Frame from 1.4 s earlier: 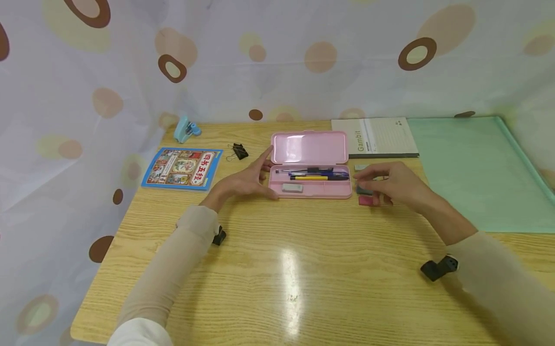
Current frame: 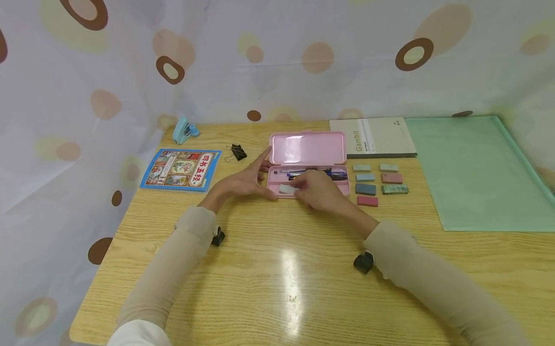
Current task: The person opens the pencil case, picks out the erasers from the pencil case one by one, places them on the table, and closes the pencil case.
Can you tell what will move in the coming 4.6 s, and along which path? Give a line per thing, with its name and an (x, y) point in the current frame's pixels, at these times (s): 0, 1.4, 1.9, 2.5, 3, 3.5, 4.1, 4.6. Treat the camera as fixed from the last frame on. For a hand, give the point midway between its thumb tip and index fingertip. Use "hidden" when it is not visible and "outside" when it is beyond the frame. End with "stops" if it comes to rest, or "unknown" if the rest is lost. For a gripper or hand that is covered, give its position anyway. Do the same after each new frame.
white rectangular eraser: (289, 189) (377, 187) (398, 203) (398, 202) (398, 202) hidden hidden hidden
pink pencil case: (308, 167) (308, 167) (308, 167) (308, 167) (308, 167) (308, 168) (308, 181) (306, 180)
left hand: (282, 170) (282, 169) (281, 170) (281, 170) (279, 170) (282, 184) stops
right hand: (298, 188) (383, 183) (405, 196) (387, 166) (359, 137) (347, 130) (324, 170) (319, 187)

